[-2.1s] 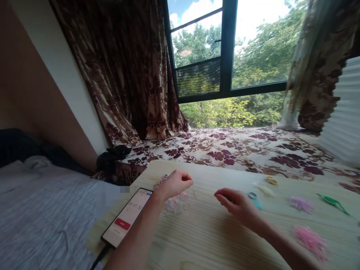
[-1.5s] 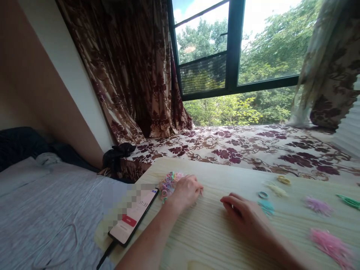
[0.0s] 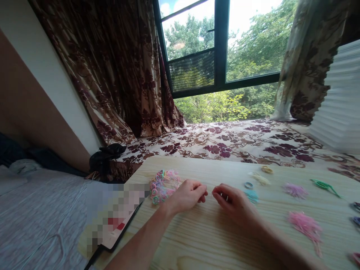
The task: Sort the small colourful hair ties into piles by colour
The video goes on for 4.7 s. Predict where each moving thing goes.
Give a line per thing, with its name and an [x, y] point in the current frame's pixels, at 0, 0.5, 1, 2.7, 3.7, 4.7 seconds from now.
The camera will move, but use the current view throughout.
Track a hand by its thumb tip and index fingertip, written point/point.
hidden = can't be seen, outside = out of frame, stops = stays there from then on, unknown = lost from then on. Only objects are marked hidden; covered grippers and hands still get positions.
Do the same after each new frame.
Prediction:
small translucent pink hair tie: [206, 193] [211, 194] [235, 199] hidden hidden hidden
left hand: [206, 187]/[207, 197] [208, 193]/[208, 203] [207, 191]/[208, 200] [180, 191]/[180, 194] [183, 184]/[184, 187] [210, 200]/[209, 199]
right hand: [214, 192]/[213, 198] [213, 191]/[212, 197] [237, 193]/[240, 201] [218, 210]/[225, 221] [218, 207]/[222, 219] [212, 197]/[209, 201]

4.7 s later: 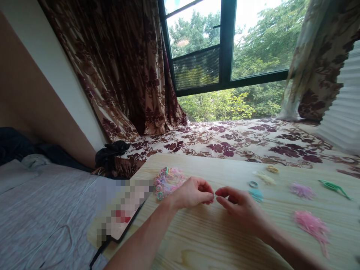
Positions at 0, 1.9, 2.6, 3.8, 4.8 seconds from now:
small translucent lilac hair tie: [215, 197] [309, 185] hidden hidden hidden
small translucent pink hair tie: hidden hidden [215, 192] [221, 197] [221, 197]
left hand: [214, 198]/[214, 196] [213, 192]/[212, 189] [216, 183]/[216, 180] [219, 199]/[223, 197] [219, 198]/[221, 204]
right hand: [217, 195]/[213, 198] [311, 180]/[313, 186] [217, 192]/[218, 201] [222, 195]/[231, 209] [223, 192]/[223, 200]

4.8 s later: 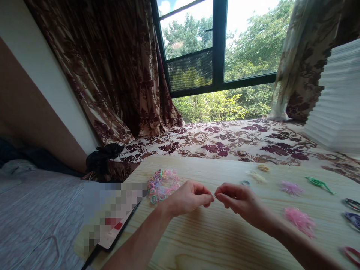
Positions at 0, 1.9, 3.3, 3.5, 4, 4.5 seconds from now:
small translucent pink hair tie: hidden hidden [204, 198] [209, 197] [213, 197] [214, 195]
left hand: [212, 199]/[214, 205] [179, 184]/[179, 188] [202, 196]/[204, 196] [207, 194]/[209, 195] [211, 192]/[212, 194] [212, 193]/[214, 194]
right hand: [216, 193]/[216, 201] [221, 211]/[218, 218] [219, 205]/[218, 214] [214, 197]/[213, 205] [210, 196]/[214, 207] [212, 194]/[216, 204]

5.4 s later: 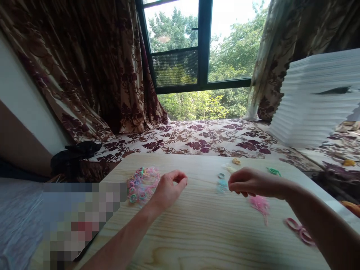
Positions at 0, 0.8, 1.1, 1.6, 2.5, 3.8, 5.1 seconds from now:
small translucent pink hair tie: [228, 190] [262, 193] hidden hidden hidden hidden hidden
small pale translucent hair tie: hidden hidden hidden hidden hidden [190, 192] [227, 179]
left hand: [186, 179]/[187, 181] [181, 175]/[182, 177] [176, 172]/[176, 174] unknown
right hand: [229, 188]/[235, 196] [267, 193]/[272, 200] [264, 193]/[274, 198] [192, 201]/[195, 210] [192, 203]/[193, 212] [191, 190]/[190, 194] [227, 176]/[232, 184]

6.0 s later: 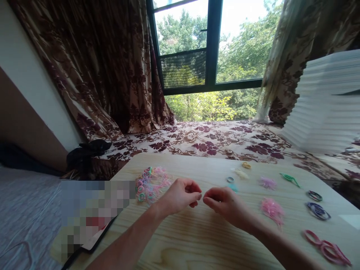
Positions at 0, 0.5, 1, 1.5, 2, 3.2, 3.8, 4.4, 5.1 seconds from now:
small translucent purple hair tie: [202, 197] [202, 197] [202, 198] [202, 199] [201, 199] [204, 201] [216, 195] [279, 181] [278, 185]
left hand: [202, 195]/[202, 195] [199, 195]/[203, 196] [197, 196]/[201, 193] [199, 194]/[201, 192] [199, 195]/[201, 192] [203, 210]/[203, 205] [201, 200]/[203, 207] [198, 186]/[198, 187] [198, 186]/[198, 188]
right hand: [204, 197]/[206, 208] [205, 196]/[206, 206] [203, 199]/[207, 209] [201, 194]/[205, 209] [201, 198]/[208, 211] [203, 199]/[205, 205] [218, 193]/[218, 200] [281, 180]/[281, 184] [282, 183]/[287, 191]

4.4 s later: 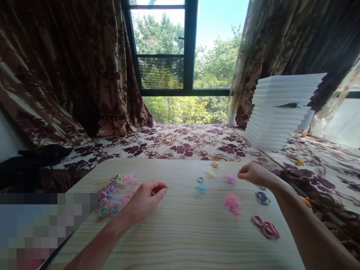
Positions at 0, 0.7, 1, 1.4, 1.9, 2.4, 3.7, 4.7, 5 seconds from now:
small translucent purple hair tie: [238, 176] [237, 180] [242, 183] [234, 182] hidden hidden hidden hidden hidden
small mint green hair tie: hidden hidden hidden hidden hidden hidden hidden [132, 173] [159, 187]
left hand: [167, 189]/[169, 190] [168, 190]/[169, 192] [168, 190]/[169, 192] [168, 190]/[168, 193] [167, 189]/[168, 192] [168, 189]/[168, 192] [111, 169]/[114, 168] [128, 171]/[131, 175] [159, 184]/[158, 190]
right hand: [239, 175]/[239, 179] [240, 178]/[243, 184] [245, 184]/[245, 187] [239, 184]/[237, 187] [240, 190]/[242, 194] [240, 196]/[243, 199] [175, 201]/[175, 206] [175, 201]/[175, 206] [174, 196]/[174, 199]

